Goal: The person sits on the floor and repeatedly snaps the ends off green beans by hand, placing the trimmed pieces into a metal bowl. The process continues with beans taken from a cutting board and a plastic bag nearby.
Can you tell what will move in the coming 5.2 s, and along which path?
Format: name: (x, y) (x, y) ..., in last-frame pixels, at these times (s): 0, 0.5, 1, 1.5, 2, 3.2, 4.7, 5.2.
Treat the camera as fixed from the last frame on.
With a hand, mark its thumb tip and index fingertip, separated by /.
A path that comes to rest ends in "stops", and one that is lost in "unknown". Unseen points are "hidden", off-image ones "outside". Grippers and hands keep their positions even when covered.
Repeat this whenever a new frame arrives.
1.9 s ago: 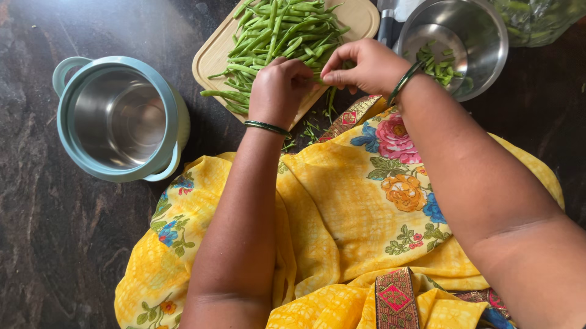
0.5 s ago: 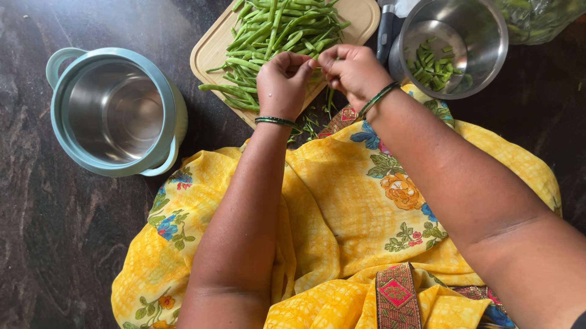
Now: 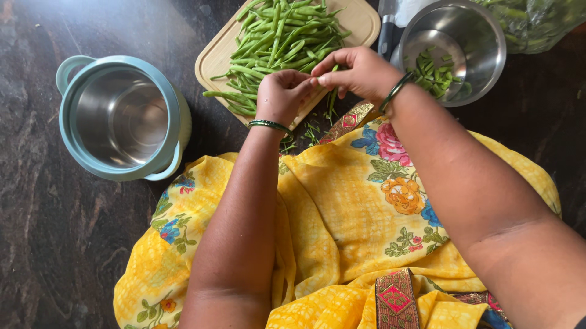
green bean: (330, 73) (320, 80) (326, 74) (428, 43) hidden hidden hidden hidden
green bean: hidden hidden hidden hidden (322, 52) (312, 61) (325, 57) (316, 63)
left hand: (316, 82)/(312, 82) (310, 86)/(306, 87) (301, 75)/(302, 84) (284, 73)/(273, 61) (309, 56)/(308, 50) (305, 56)/(304, 63) (322, 60)/(318, 56) (325, 67)/(319, 58)
right hand: (322, 80)/(315, 75) (315, 87)/(315, 83) (311, 80)/(314, 74) (425, 48)/(422, 35) (327, 62)/(324, 46) (319, 66)/(320, 59) (345, 33)/(340, 36) (336, 56)/(336, 60)

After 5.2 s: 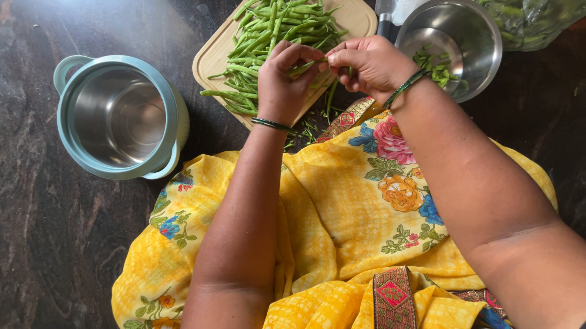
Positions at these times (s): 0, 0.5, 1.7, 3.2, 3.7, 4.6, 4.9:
green bean: (313, 64) (316, 55) (322, 66) (311, 59) (319, 72) (326, 62) (322, 63)
right hand: (333, 57)/(333, 61) (331, 73)/(328, 65) (325, 67)/(326, 63) (330, 74)/(339, 72) (329, 73)/(330, 63) (335, 56)/(332, 62) (326, 63)/(328, 70)

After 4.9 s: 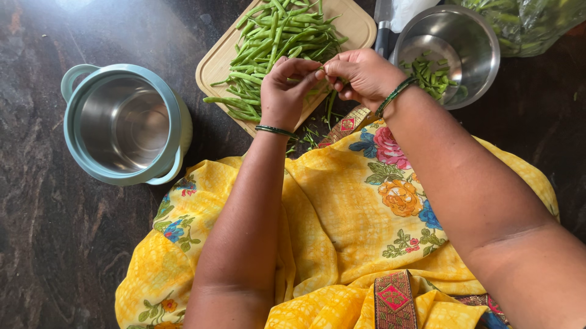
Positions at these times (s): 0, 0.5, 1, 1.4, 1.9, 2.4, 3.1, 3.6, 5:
green bean: (321, 69) (316, 74) (325, 78) (323, 71) (334, 78) (323, 76) (331, 80) hidden hidden
left hand: (322, 72)/(319, 65) (318, 81)/(317, 57) (328, 82)/(319, 79) (318, 76)/(317, 73) (332, 88)/(324, 75) (320, 80)/(316, 82) (321, 70)/(316, 70) (284, 61)/(283, 63) (306, 68)/(306, 68)
right hand: (326, 69)/(328, 75) (336, 64)/(333, 59) (331, 82)/(328, 79) (329, 71)/(330, 74) (336, 64)/(334, 63) (326, 78)/(326, 81) (328, 61)/(329, 63) (353, 57)/(346, 53) (318, 69)/(320, 68)

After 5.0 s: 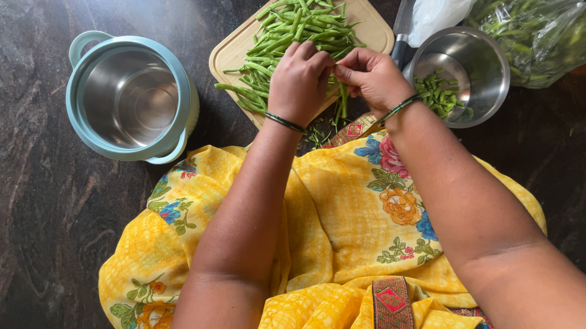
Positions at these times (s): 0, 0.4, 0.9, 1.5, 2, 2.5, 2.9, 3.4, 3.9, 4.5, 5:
green bean: (343, 95) (353, 78) (345, 75) (373, 53) (339, 81) (341, 68) (352, 74) (340, 77) (374, 56) (338, 82) (366, 68)
left hand: (328, 67)/(329, 67) (340, 73)/(334, 74) (338, 73)/(333, 74) (338, 68)/(337, 66) (336, 82)/(333, 77) (337, 70)/(336, 68) (343, 78)/(342, 71) (339, 77)/(338, 78) (340, 75)/(337, 66) (335, 82)/(333, 82) (335, 73)/(330, 70)
right hand: (337, 70)/(339, 70) (366, 46)/(362, 43) (348, 75)/(349, 65) (377, 44)/(372, 41) (349, 78)/(345, 73) (343, 67)/(342, 70) (362, 58)/(357, 58) (342, 78)/(343, 77) (377, 44)/(368, 41) (342, 86)/(343, 81) (364, 50)/(362, 54)

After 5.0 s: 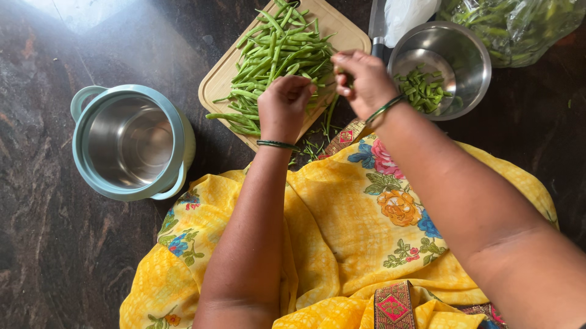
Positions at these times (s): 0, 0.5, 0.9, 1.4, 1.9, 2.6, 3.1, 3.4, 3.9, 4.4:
green bean: (344, 77) (312, 90) (308, 105) (336, 73) hidden hidden hidden hidden hidden hidden
green bean: hidden hidden hidden hidden hidden (346, 101) (347, 108) (355, 84) (324, 89) (329, 76)
left hand: (313, 87)/(309, 84) (306, 93)/(307, 92) (304, 110)/(299, 110) (316, 101)/(316, 107) (308, 99)/(309, 90) (322, 78)/(323, 65) (324, 84)/(324, 78) (330, 88)/(328, 88) (333, 91)/(327, 85) (322, 77)/(322, 76)
right hand: (338, 60)/(338, 63) (318, 95)/(319, 88) (313, 109)/(315, 103) (311, 76)/(311, 73) (410, 60)/(411, 45) (330, 84)/(330, 79) (338, 77)/(335, 77) (358, 47)/(357, 47) (340, 82)/(341, 76) (334, 73)/(335, 75)

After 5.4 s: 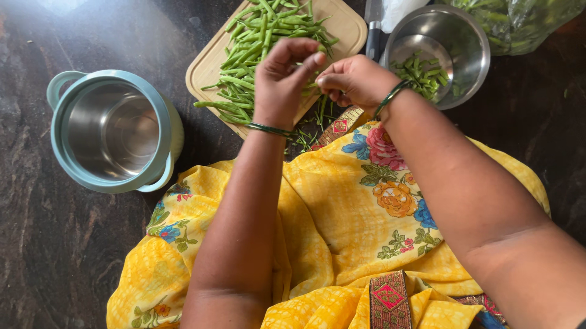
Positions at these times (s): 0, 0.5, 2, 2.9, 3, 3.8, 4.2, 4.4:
green bean: (312, 86) (315, 79) (325, 63) (309, 75) (312, 73) (355, 45) (333, 68) (326, 64)
left hand: (320, 58)/(315, 49) (329, 79)/(321, 61) (326, 70)/(319, 65) (322, 76)/(316, 62) (319, 78)/(315, 69) (325, 71)/(320, 66) (323, 69)/(317, 63) (322, 65)/(319, 55)
right hand: (320, 81)/(321, 85) (331, 69)/(332, 64) (333, 62)/(332, 67) (326, 71)/(329, 64) (327, 72)/(330, 66) (355, 22)/(351, 30) (331, 63)/(329, 65) (326, 64)/(326, 70)

